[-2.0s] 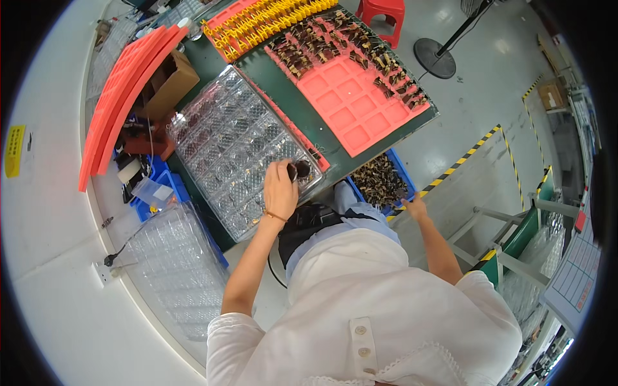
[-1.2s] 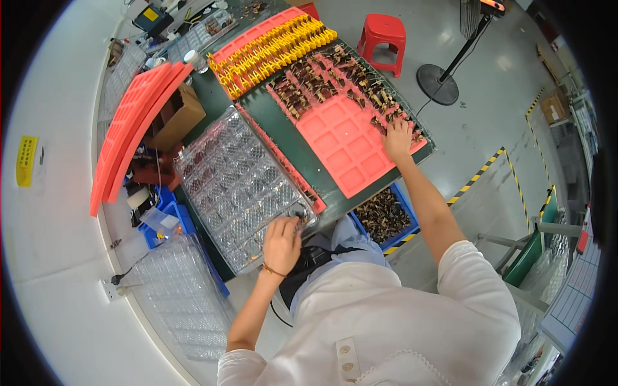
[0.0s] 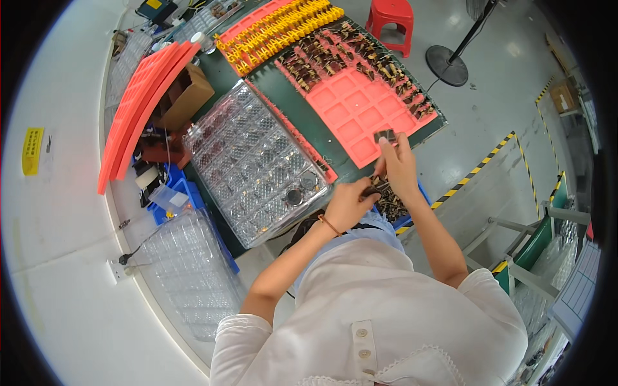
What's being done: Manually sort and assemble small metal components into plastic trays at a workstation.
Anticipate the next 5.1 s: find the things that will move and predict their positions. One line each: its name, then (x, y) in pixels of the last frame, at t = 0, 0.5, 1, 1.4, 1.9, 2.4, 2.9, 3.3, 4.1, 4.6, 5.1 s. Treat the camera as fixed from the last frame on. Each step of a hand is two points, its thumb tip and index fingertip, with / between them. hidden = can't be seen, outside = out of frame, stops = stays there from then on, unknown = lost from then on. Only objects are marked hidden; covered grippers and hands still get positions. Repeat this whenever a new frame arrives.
round dark watch part: (370, 191) (292, 161) stops
round dark watch part: (384, 137) (373, 152) (362, 167) (353, 179) (358, 167) (361, 191) (360, 215) (362, 215) (382, 205) (344, 185) (296, 177)
round dark watch part: hidden hidden (419, 113) (413, 111) (359, 159) (374, 185) (364, 213) (364, 214) (384, 205) (346, 179) (301, 173)
left hand: (373, 196)/(369, 193) (289, 167)/(287, 152) (291, 167)/(291, 155) (359, 184)/(360, 173) (373, 173)/(369, 154) (377, 209)/(379, 184) (359, 240)/(379, 219) (360, 242)/(385, 222) (388, 223)/(394, 195) (351, 188)/(352, 162) (313, 174)/(308, 163)
right hand: (382, 141)/(386, 147) (404, 182)/(413, 181) (430, 122)/(423, 105) (419, 115)/(417, 105) (383, 161)/(379, 159) (390, 147)/(385, 168) (374, 209)/(364, 191) (410, 203)/(410, 183) (401, 173)/(383, 178) (372, 190)/(358, 227) (382, 199)/(379, 221)

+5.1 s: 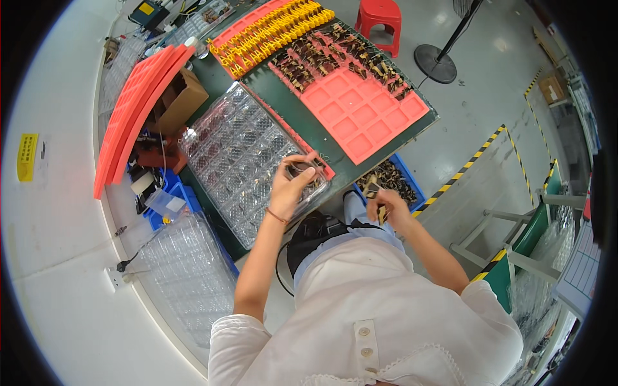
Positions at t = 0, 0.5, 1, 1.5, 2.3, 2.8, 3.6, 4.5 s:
round dark watch part: (297, 171) (271, 164) (275, 173) stops
round dark watch part: (300, 169) (271, 162) (275, 141) stops
round dark watch part: hidden hidden hidden (393, 90) (342, 161) (351, 181) (371, 216) (374, 171)
round gold-rimmed watch part: hidden hidden hidden hidden (349, 154) (357, 181) (373, 220) (375, 173)
left hand: (312, 169)/(306, 159) (284, 179)/(267, 163) (279, 152)/(268, 136) (314, 192)/(310, 166) (366, 177)/(361, 153) (369, 200)/(374, 180) (363, 236)/(380, 237) (380, 167)/(383, 160)
right hand: (381, 191)/(379, 214) (418, 197)/(429, 191) (415, 151)/(417, 135) (402, 87)/(393, 79) (380, 166)/(375, 154) (352, 134)/(356, 157) (377, 215)/(383, 188) (387, 160)/(369, 164)

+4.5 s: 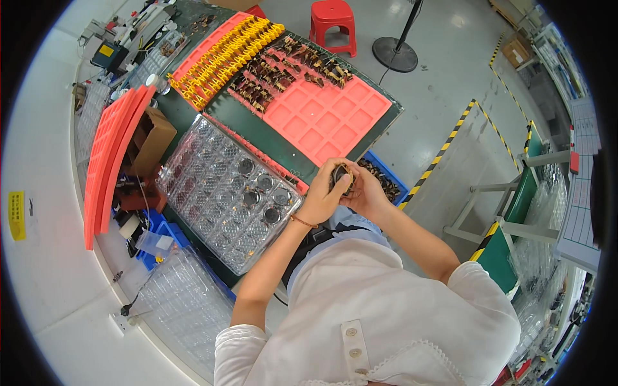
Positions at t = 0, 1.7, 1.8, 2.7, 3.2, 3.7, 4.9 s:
round dark watch part: (341, 179) (230, 181) (229, 180) (235, 183) stops
round gold-rimmed watch part: (344, 180) (227, 178) (226, 178) (229, 154) stops
round dark watch part: hidden hidden hidden (334, 79) (335, 86) (304, 163) (335, 194)
round dark watch part: hidden hidden hidden hidden hidden (301, 168) (329, 197)
left hand: (347, 174)/(349, 167) (244, 187)/(226, 177) (244, 187)/(226, 176) (229, 164)/(227, 155) (298, 186)/(296, 172) (329, 167)/(318, 150) (350, 215)/(342, 193)
right hand: (355, 164)/(337, 172) (382, 194)/(391, 194) (383, 196)/(393, 193) (343, 82)/(337, 71) (340, 90)/(341, 79) (339, 164)/(330, 149) (351, 136)/(364, 178)

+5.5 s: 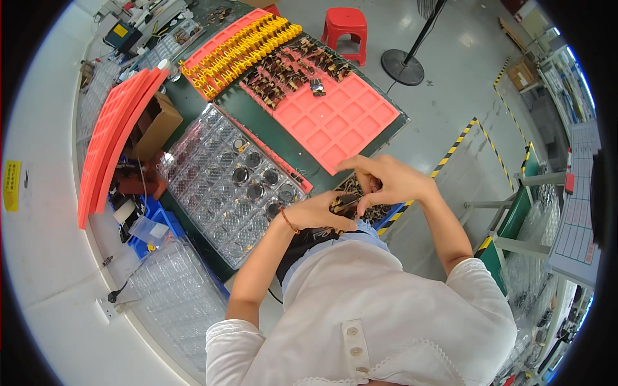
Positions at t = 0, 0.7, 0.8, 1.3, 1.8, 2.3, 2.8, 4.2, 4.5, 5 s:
round dark watch part: (346, 205) (351, 170) (352, 165) (355, 182) (351, 185) (329, 172) (324, 183) (222, 128) stops
round dark watch part: (343, 207) (346, 178) (347, 172) (348, 185) (345, 187) (325, 177) (320, 186) (227, 158) stops
left hand: (354, 228)/(356, 217) (348, 183)/(360, 171) (350, 176)/(360, 162) (366, 188)/(362, 172) (370, 203)/(357, 178) (318, 172)/(333, 168) (296, 159)/(320, 168) (237, 134)/(217, 134) (246, 152)/(233, 147) (238, 158)/(237, 151)
right hand: (359, 205)/(349, 180) (384, 188)/(387, 175) (379, 180)/(375, 179) (362, 175)/(347, 181) (358, 184)/(349, 189) (361, 182)/(343, 210) (346, 189)/(344, 217) (363, 195)/(367, 186) (364, 183)/(365, 176) (319, 106)/(322, 91)

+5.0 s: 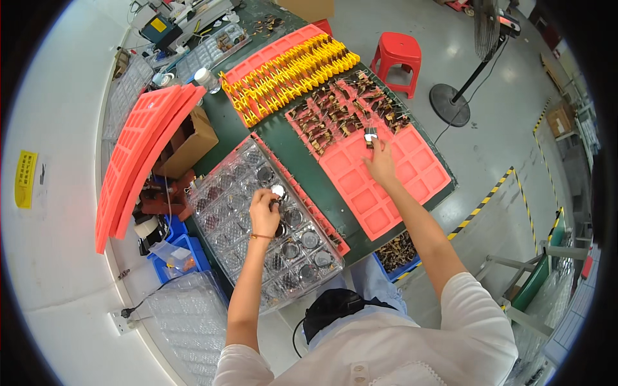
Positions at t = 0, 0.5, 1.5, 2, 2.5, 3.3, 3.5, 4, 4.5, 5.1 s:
round dark watch part: (371, 137) (348, 155) (376, 259) (393, 299) (392, 302) (389, 306) (395, 314) (395, 303) (397, 267) (382, 271)
round dark watch part: (323, 145) (317, 138) (367, 260) (386, 295) (386, 299) (384, 304) (390, 313) (391, 304) (392, 267) (377, 272)
left hand: (274, 206)/(274, 199) (324, 155)/(321, 149) (380, 270)/(386, 255) (385, 305)/(393, 287) (383, 307)/(393, 285) (379, 312)/(391, 299) (383, 317)/(396, 306) (392, 307)/(401, 301) (405, 267)/(408, 255) (376, 251)/(380, 242)
right hand: (367, 157)/(373, 141) (348, 163)/(354, 165) (405, 247)/(404, 244) (403, 251)/(392, 267) (401, 253)/(404, 277) (393, 304)/(397, 284) (400, 315)/(406, 300) (422, 282)/(432, 268) (417, 251)/(395, 259) (391, 276)/(378, 286)

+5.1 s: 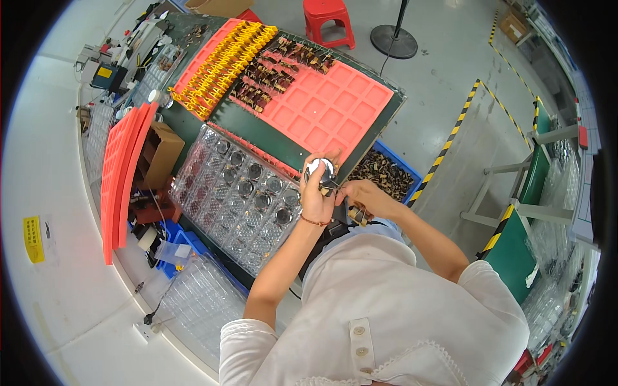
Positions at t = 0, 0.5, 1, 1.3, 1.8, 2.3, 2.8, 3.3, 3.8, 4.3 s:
round dark watch part: (320, 171) (274, 167) (206, 164) (196, 148) (207, 136) stops
round dark watch part: (320, 176) (275, 171) (211, 167) stops
watch part with binder clips: hidden hidden hidden hidden (262, 100) (262, 100) (254, 101) (299, 126) (320, 160) (346, 188)
left hand: (322, 164)/(323, 155) (276, 161)/(277, 152) (216, 161)/(215, 161) (209, 152)/(203, 150) (215, 144)/(209, 136) (208, 137)/(206, 132) (265, 112)/(259, 107) (303, 139)/(305, 136) (333, 177)/(328, 171) (348, 197)/(348, 193)
right hand: (348, 183)/(346, 203) (347, 189)/(350, 201) (402, 186)/(408, 176) (406, 190)/(411, 182) (398, 187)/(403, 181) (387, 180)/(391, 174) (386, 180)/(388, 172) (339, 115)/(339, 109) (347, 113)/(354, 131) (388, 172)/(395, 161)

